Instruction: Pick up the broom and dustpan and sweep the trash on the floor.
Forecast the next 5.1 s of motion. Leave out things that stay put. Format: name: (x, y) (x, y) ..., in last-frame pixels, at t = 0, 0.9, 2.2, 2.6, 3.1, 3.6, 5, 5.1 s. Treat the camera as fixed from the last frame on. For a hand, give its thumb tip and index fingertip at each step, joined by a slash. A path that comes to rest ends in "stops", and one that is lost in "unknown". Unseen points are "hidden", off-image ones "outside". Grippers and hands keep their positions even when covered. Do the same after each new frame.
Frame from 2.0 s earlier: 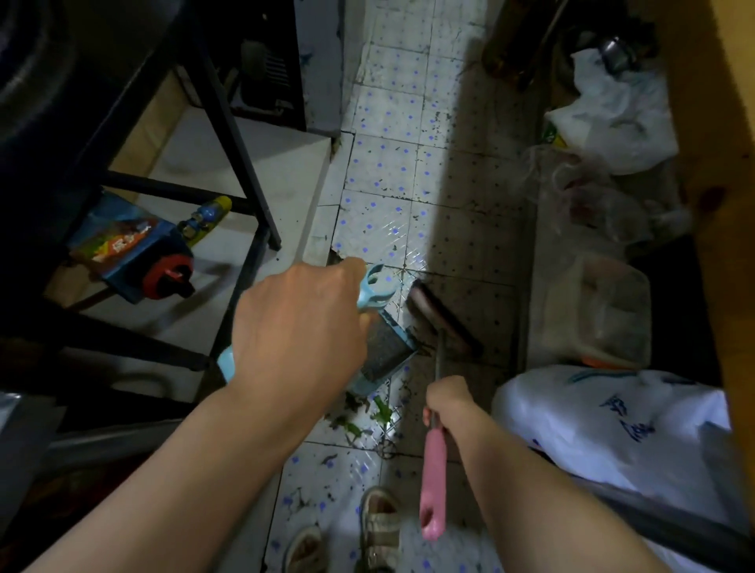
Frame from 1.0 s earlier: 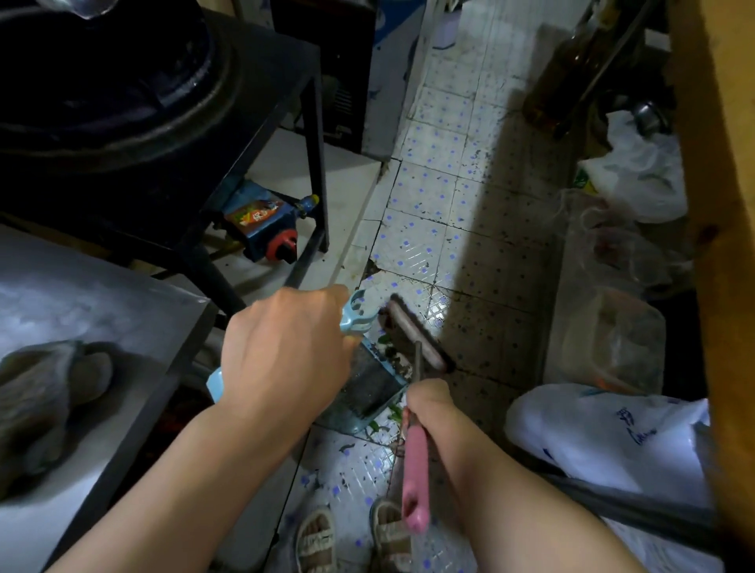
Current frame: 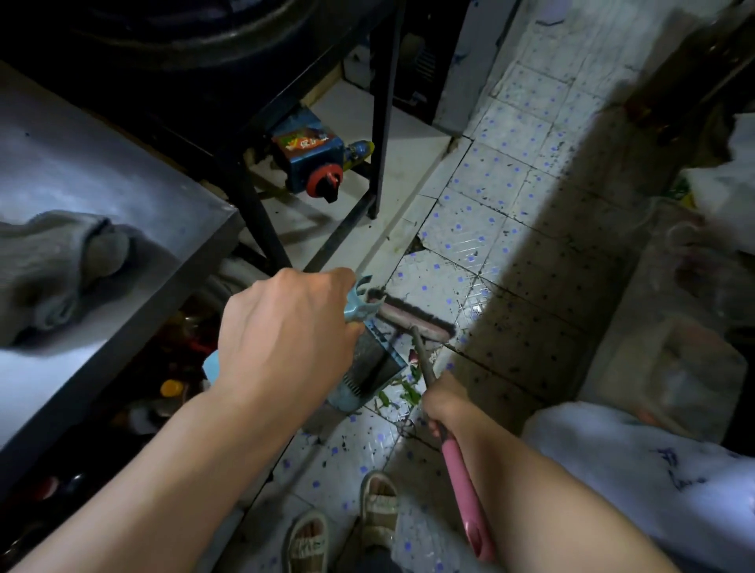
broom with pink handle: (426, 366) (447, 450) (379, 464) (398, 425) (427, 427) (423, 458) (387, 442) (386, 458)
light blue long-handled dustpan: (366, 364) (340, 545) outside outside outside outside outside outside
pile of green vegetable and paper scraps: (403, 385) (407, 388) (373, 404) (375, 394) (393, 411) (388, 425) (378, 415) (377, 418)
left hand: (358, 303)/(338, 299) (347, 443)/(317, 448) (258, 489)/(243, 450) (227, 508)/(195, 482) outside outside outside outside
right hand: (436, 397)/(434, 394) (443, 489)/(439, 493) (372, 496)/(370, 483) (388, 462)/(384, 456) (422, 462)/(415, 448) (424, 499)/(423, 496) (392, 478)/(396, 468) (394, 498)/(398, 486)

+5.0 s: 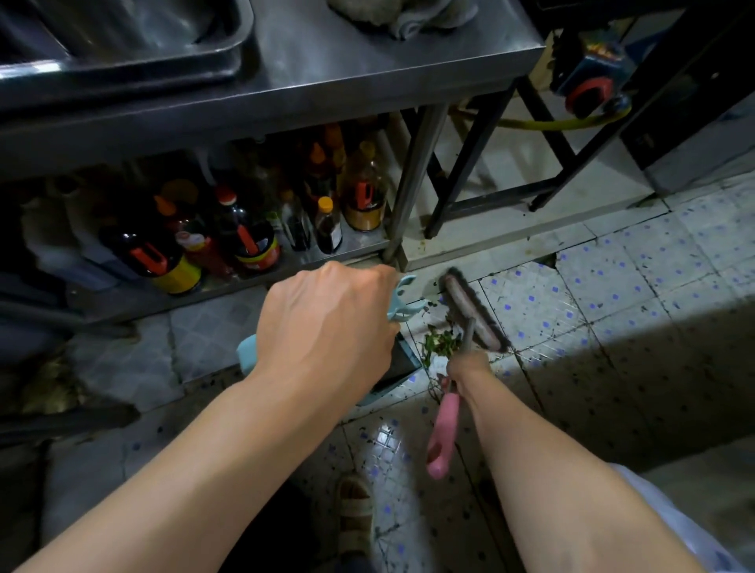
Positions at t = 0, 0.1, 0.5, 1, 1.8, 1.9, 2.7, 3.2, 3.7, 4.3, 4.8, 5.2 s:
broom with pink handle: (467, 340) (459, 349) (418, 435) (428, 473) (389, 448) (381, 442) (426, 409) (374, 460) (315, 529) (382, 464) (302, 501) (257, 552)
light blue long-handled dustpan: (398, 364) (389, 374) (302, 504) outside (271, 547) (254, 556) (288, 535) (262, 559) outside outside outside outside
pile of green vegetable and paper scraps: (440, 345) (437, 348) (402, 403) (397, 439) (377, 414) (369, 414) (382, 398) (351, 431) (281, 520) outside outside outside
left hand: (398, 304)/(385, 272) (392, 311)/(378, 282) (312, 427)/(293, 396) (296, 510)/(257, 494) (277, 467)/(264, 428) (260, 472)/(242, 446) (298, 444)/(275, 439) (275, 457)/(251, 448) (197, 519)/(195, 495) (145, 534)/(138, 494) (113, 526)/(90, 518) (66, 566)/(60, 533)
right hand: (454, 365)/(457, 366) (447, 380)/(451, 379) (412, 471)/(415, 468) (423, 509)/(407, 511) (378, 455)/(372, 461) (372, 450)/(363, 454) (430, 434)/(430, 437) (380, 494)/(369, 484) (324, 542)/(315, 555) (383, 495)/(387, 485) (313, 507)/(304, 505) (277, 558)/outside

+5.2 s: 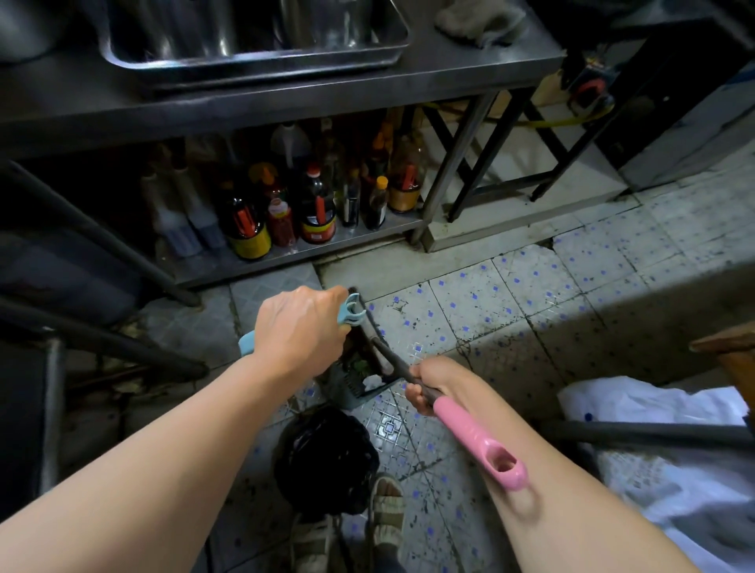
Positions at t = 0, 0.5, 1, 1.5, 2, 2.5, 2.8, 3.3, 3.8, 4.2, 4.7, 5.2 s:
broom with pink handle: (403, 370) (441, 376) (410, 367) (405, 330) (384, 351) (394, 363) (412, 350) (374, 379) (384, 393) (424, 395) (494, 399) (489, 443)
light blue long-handled dustpan: (354, 366) (337, 372) (327, 369) (321, 357) (326, 348) (317, 362) (306, 372) (316, 364) (316, 382) (343, 382) (432, 427) outside
pile of green vegetable and paper scraps: (365, 370) (347, 375) (337, 371) (331, 359) (337, 350) (334, 370) (321, 376) (336, 371) (336, 392) (362, 386) (449, 425) outside
left hand: (348, 313)/(339, 299) (326, 317)/(319, 305) (313, 318)/(306, 301) (301, 309)/(290, 302) (307, 298)/(295, 287) (291, 317)/(282, 304) (290, 318)/(277, 307) (302, 306)/(292, 290) (304, 320)/(294, 305) (335, 318)/(321, 303) (407, 346)/(378, 340) (376, 521)/(316, 510)
right hand: (416, 376)/(410, 383) (452, 387)/(444, 387) (411, 385)/(405, 378) (412, 337)/(404, 339) (398, 357)/(389, 357) (414, 371)/(408, 379) (423, 358)/(421, 363) (388, 390)/(382, 391) (405, 407)/(393, 406) (442, 408)/(431, 410) (511, 406)/(497, 402) (513, 448)/(491, 441)

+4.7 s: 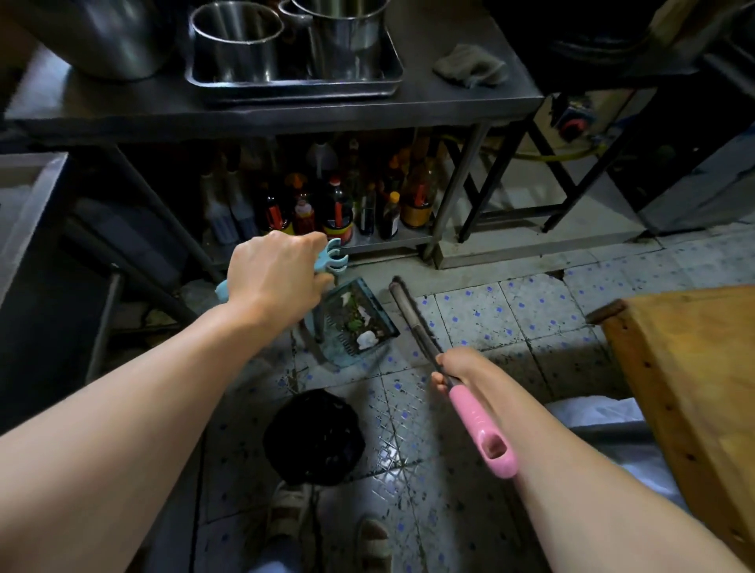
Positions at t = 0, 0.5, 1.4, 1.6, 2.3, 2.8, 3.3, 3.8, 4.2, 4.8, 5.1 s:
broom with pink handle: (433, 357) (414, 379) (358, 487) (373, 444) (368, 375) (361, 355) (353, 330) (319, 337) (307, 342) (317, 329) (316, 333)
light blue long-handled dustpan: (347, 325) (293, 383) outside (154, 548) (239, 359) (250, 344) (263, 328) (252, 319) (237, 328) (217, 322) (194, 325)
pile of green vegetable and paper scraps: (360, 326) (310, 382) outside (177, 543) (251, 359) (259, 348) (274, 331) (266, 324) (254, 335) (231, 325) (207, 333)
left hand: (335, 264)/(315, 256) (266, 308)/(234, 293) (36, 544)/outside (134, 440)/(71, 462) (222, 301)/(204, 291) (244, 295)/(232, 285) (250, 279)/(239, 272) (242, 275)/(229, 268) (230, 282)/(219, 278) (212, 268)/(199, 260) (188, 264)/(172, 256)
right hand: (444, 361)/(438, 362) (431, 384)/(418, 380) (382, 496)/(368, 499) (387, 451)/(379, 451) (382, 379)/(370, 373) (371, 361)/(363, 360) (360, 336)/(355, 335) (331, 343)/(323, 343) (321, 347)/(312, 349) (328, 334)/(320, 339) (324, 335)/(316, 338)

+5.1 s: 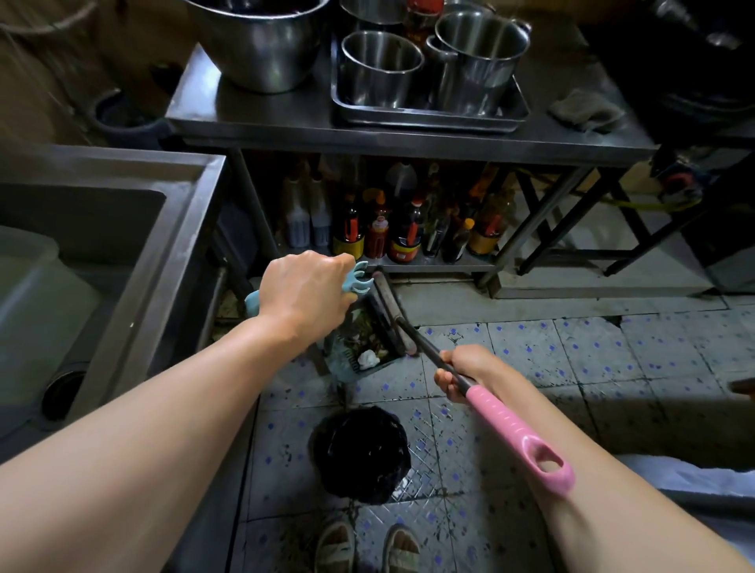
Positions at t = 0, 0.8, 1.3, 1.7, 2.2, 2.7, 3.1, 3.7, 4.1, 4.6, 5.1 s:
broom with pink handle: (434, 357) (491, 479) outside outside outside outside outside outside outside outside outside
light blue long-handled dustpan: (354, 339) outside outside outside outside outside outside outside outside outside outside
pile of green vegetable and paper scraps: (365, 348) outside outside outside outside outside outside outside outside outside outside
left hand: (356, 280)/(342, 270) (408, 508)/(359, 490) outside unknown
right hand: (443, 360)/(433, 362) (505, 488)/(484, 475) outside outside outside outside outside outside outside outside outside

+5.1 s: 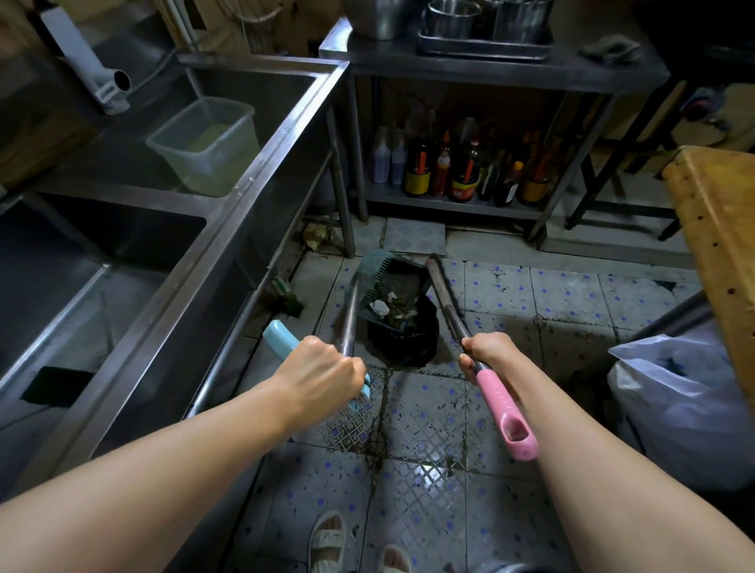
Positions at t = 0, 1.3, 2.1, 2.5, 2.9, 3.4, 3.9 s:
broom with pink handle: (461, 334) (464, 348) (465, 333) (470, 323) (484, 282) (471, 198) (462, 151)
light blue long-handled dustpan: (380, 292) (395, 301) (397, 285) (405, 279) (417, 266) (400, 167) (404, 126)
pile of green vegetable and paper scraps: (394, 308) (408, 328) stops
left hand: (344, 360)/(348, 364) (335, 392)/(340, 392) (365, 347)/(367, 352) (369, 301)/(384, 303) (393, 222)/(410, 220) (396, 102)/(407, 99) (398, 66)/(404, 62)
right hand: (463, 347)/(462, 345) (462, 361)/(463, 358) (465, 346)/(463, 345) (478, 332)/(473, 329) (498, 286)/(491, 286) (487, 191)/(479, 199) (473, 139)/(464, 144)

